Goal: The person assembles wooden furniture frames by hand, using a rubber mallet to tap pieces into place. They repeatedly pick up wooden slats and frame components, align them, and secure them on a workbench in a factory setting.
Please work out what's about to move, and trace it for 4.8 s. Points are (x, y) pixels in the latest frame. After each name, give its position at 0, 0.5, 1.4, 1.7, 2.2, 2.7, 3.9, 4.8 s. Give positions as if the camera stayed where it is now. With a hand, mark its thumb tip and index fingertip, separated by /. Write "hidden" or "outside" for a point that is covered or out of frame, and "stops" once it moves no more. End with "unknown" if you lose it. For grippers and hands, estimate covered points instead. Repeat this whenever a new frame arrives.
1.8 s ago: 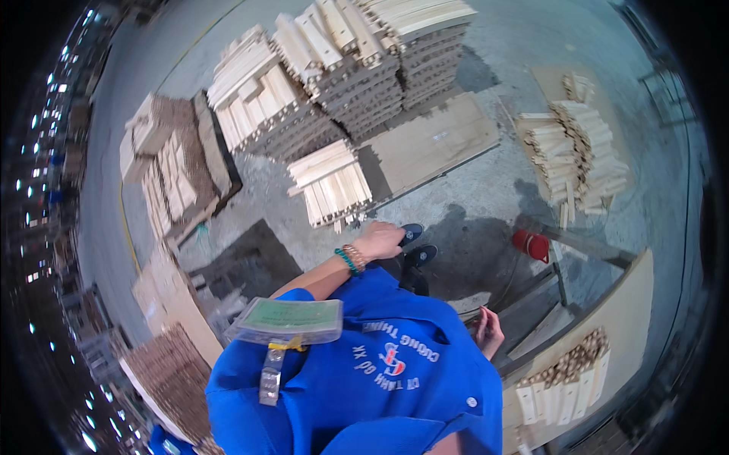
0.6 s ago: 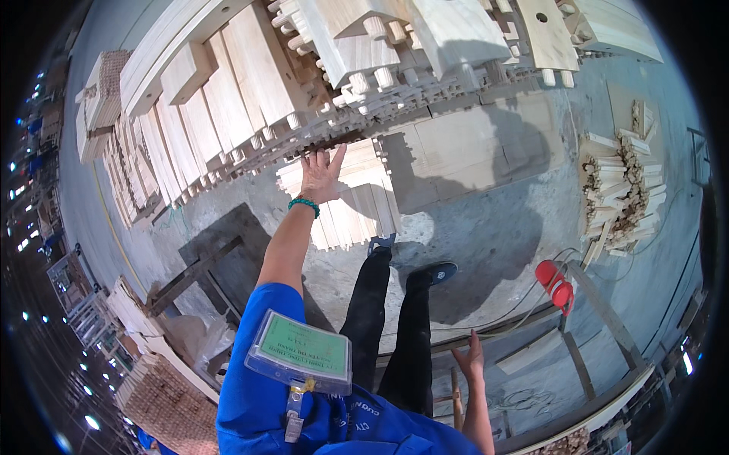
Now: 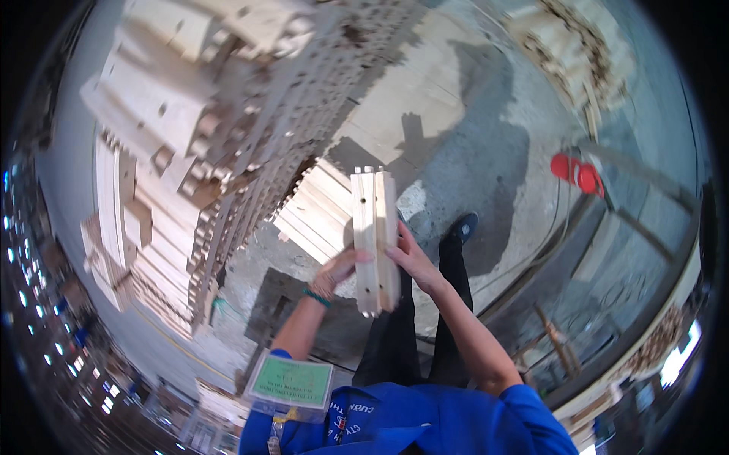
curved wooden slat: (364, 241) (578, 339) (604, 402) (619, 408) (619, 399) (631, 389) stops
curved wooden slat: hidden hidden (597, 410) (597, 410) (597, 410) (597, 410) (621, 418) (640, 394)
curved wooden slat: hidden hidden (598, 425) (598, 425) (598, 425) (598, 425) (598, 425) (576, 396)
left hand: (372, 255)/(380, 234) (561, 349)/(558, 298) (604, 390)/(590, 396) (624, 397)/(608, 401) (618, 392)/(616, 382) (639, 375)/(641, 373) (648, 382)/(635, 381) (633, 359)/(641, 366)
right hand: (390, 251)/(401, 220) (552, 370)/(572, 304) (584, 413)/(595, 416) (599, 410)/(603, 406) (617, 391)/(609, 393) (609, 374)/(608, 385) (613, 406)/(611, 409) (568, 393)/(564, 397)

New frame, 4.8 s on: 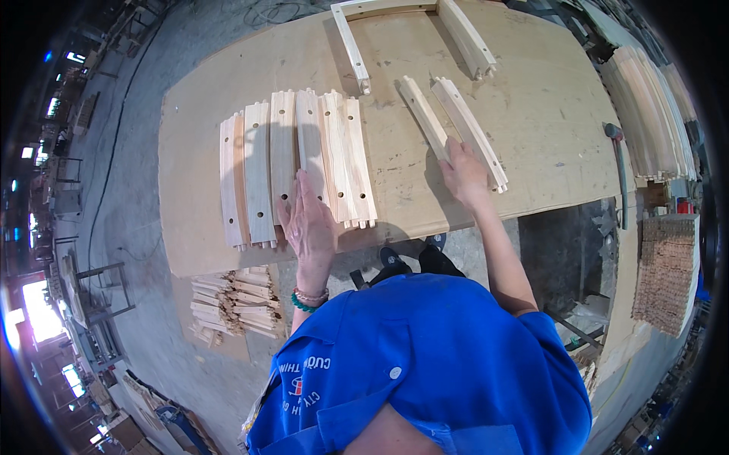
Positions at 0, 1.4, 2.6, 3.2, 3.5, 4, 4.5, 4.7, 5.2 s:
pile of wooden slats: (296, 167) (296, 167) (296, 167) (296, 167) (296, 167) (296, 167) (296, 167) (288, 166) (248, 180)
curved wooden slat: (337, 157) (337, 157) (337, 157) (337, 157) (337, 157) (337, 157) (337, 157) (330, 151) (276, 163)
curved wooden slat: (311, 154) (311, 154) (311, 154) (311, 154) (311, 154) (311, 154) (311, 154) (308, 157) (255, 171)
curved wooden slat: (429, 125) (370, 209) (284, 156) (284, 156) (284, 156) hidden hidden hidden hidden
curved wooden slat: (472, 130) (472, 130) (463, 139) (471, 161) (399, 143) (290, 151) (289, 163) (294, 158) (245, 177)
left hand: (324, 203)/(304, 172) (322, 207)/(302, 173) (299, 210)/(291, 185) (421, 196)/(410, 165) (404, 183)/(374, 151) (291, 173)/(271, 153) (233, 179)/(211, 162) (230, 190)/(222, 174) (200, 209)/(196, 194)
right hand: (439, 165)/(447, 143) (422, 227)/(401, 175) (464, 150)/(468, 138) (475, 169)/(450, 162) (440, 185)/(428, 157) (460, 176)/(450, 159) (395, 181)/(404, 150) (332, 181)/(353, 129) (274, 205)/(291, 144)

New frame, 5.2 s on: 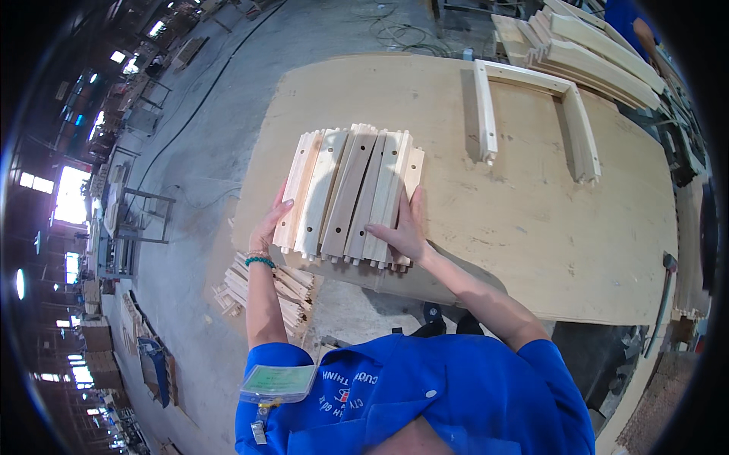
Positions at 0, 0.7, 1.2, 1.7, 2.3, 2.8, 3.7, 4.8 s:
pile of wooden slats: (349, 196) (304, 185) (296, 187) stops
rubber mallet: (664, 290) (664, 290) (664, 290) (664, 290) (669, 271) (672, 257) hidden hidden
left hand: (291, 201)/(288, 183) (225, 196)/(217, 191) (304, 214)/(287, 198) (459, 218)/(458, 201) (520, 270)/(519, 255) (532, 271)/(529, 260) (423, 403)/(418, 399) (465, 411)/(472, 402)
right hand: (367, 231)/(402, 180) (319, 207)/(352, 169) (455, 262)/(454, 244) (633, 307)/(637, 302) (659, 290)/(665, 285) (668, 266)/(671, 259) (475, 325)/(466, 328) (449, 399)/(434, 396)

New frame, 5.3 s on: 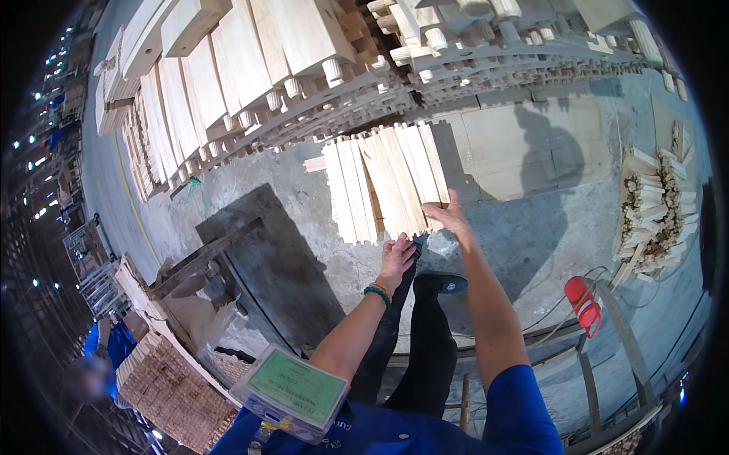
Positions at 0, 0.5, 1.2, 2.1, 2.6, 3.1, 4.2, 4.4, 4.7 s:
left hand: (403, 231)/(401, 230) (412, 216)/(386, 220) (422, 333)/(421, 294) outside outside outside outside outside outside
right hand: (420, 205)/(440, 190) (422, 206)/(440, 192) (445, 344)/(462, 300) outside outside outside outside outside outside

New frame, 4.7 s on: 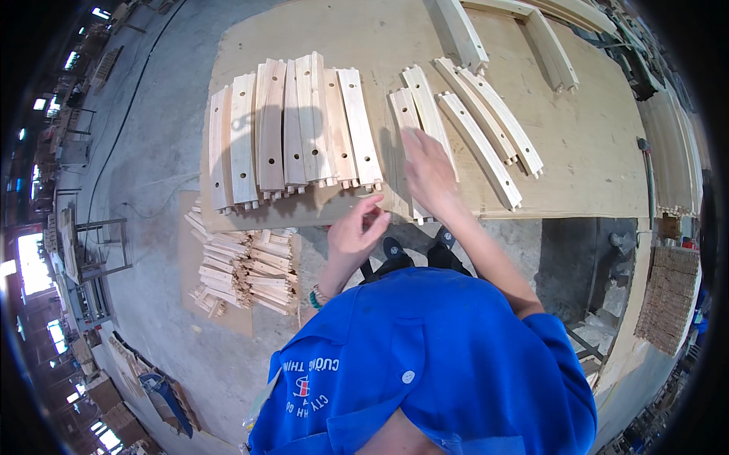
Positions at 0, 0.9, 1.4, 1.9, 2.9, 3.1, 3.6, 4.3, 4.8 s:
curved wooden slat: (409, 136) (362, 174) (365, 134) (345, 123) (345, 123) (345, 123) (345, 123) (345, 123) hidden
curved wooden slat: (429, 116) (429, 116) (429, 116) (432, 117) (396, 174) (395, 158) (384, 107) (396, 105) (396, 105)
curved wooden slat: (482, 148) (482, 148) (482, 148) (482, 148) (482, 148) (482, 148) (482, 148) (453, 141) (366, 106)
left hand: (391, 220)/(377, 191) (341, 223)/(355, 188) (302, 200)/(294, 170) (351, 212)/(358, 189) (337, 183)/(349, 173) (337, 181)/(343, 167) (393, 200)/(384, 169) (416, 198)/(421, 180) (365, 191)/(368, 176)
right hand: (408, 161)/(405, 131) (393, 160)/(368, 139) (359, 122)/(371, 99) (436, 148)/(442, 114) (442, 181)/(422, 142) (440, 154)/(438, 114) (373, 133)/(387, 106) (448, 159)/(455, 132) (384, 133)/(375, 108)

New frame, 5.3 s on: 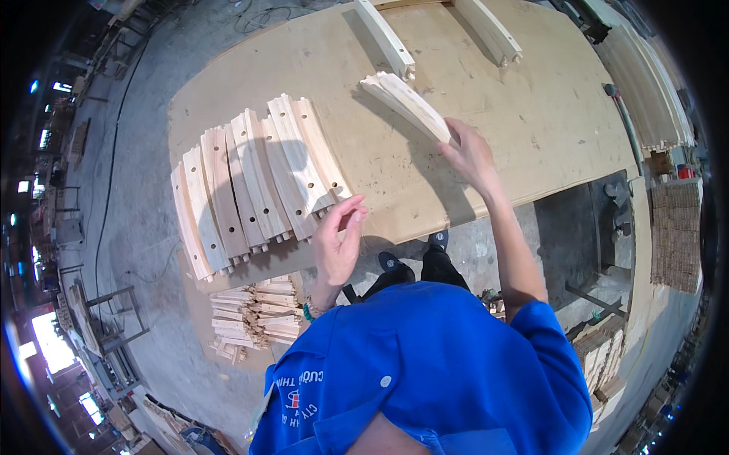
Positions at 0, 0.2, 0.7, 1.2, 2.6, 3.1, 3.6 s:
curved wooden slat: (417, 109) (414, 141) (375, 150) (284, 161) hidden hidden hidden
curved wooden slat: (387, 97) (387, 97) (387, 97) (387, 97) (296, 165) (255, 159) (262, 175)
left hand: (356, 213)/(357, 196) (385, 211)/(385, 190) (389, 228)/(384, 205) (291, 231)/(269, 211) (307, 217)/(285, 200) (281, 234)/(256, 225) (286, 239)/(242, 235)
right hand: (434, 146)/(440, 124) (423, 152)/(403, 141) (360, 166)/(373, 130) (275, 173)/(285, 137) (297, 159)/(292, 130) (251, 214)/(231, 180) (286, 167)/(286, 132)

